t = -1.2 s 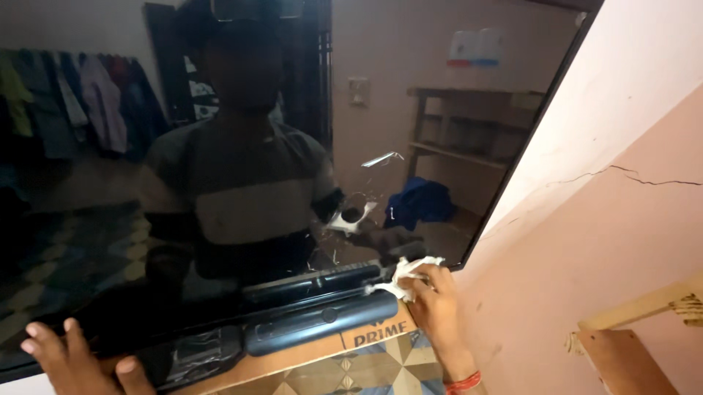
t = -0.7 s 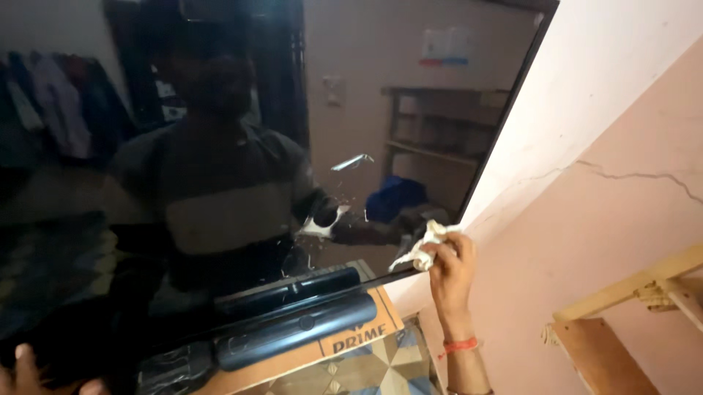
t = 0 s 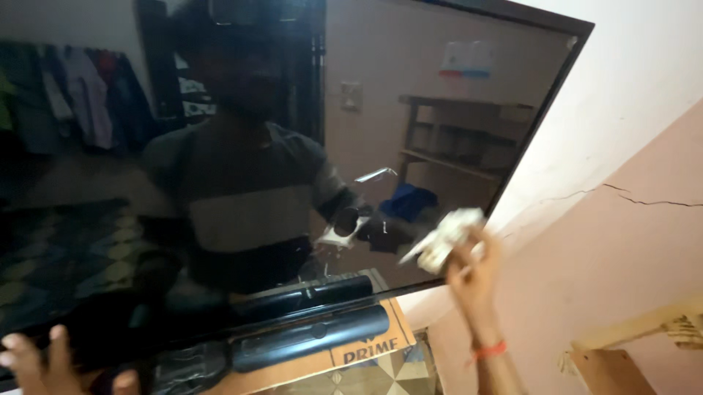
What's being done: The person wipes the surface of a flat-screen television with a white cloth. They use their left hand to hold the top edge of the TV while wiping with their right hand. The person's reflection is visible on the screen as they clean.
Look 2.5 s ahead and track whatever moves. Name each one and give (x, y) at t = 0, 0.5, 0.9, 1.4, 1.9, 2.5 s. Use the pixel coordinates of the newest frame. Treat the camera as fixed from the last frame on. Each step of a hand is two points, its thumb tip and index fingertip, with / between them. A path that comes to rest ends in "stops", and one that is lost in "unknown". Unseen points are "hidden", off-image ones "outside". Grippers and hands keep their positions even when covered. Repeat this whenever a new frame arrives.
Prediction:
white cloth: (448, 240) (143, 187) (433, 210) (433, 98) (464, 108) (496, 118)
left hand: (126, 365)/(58, 337) (131, 366)/(67, 332) (139, 358)/(66, 329) (162, 363)/(83, 320) (137, 366)/(66, 322) (141, 365)/(61, 326)
right hand: (456, 257)/(449, 241) (153, 206)/(105, 151) (415, 218)/(457, 181) (400, 109)/(476, 59) unknown

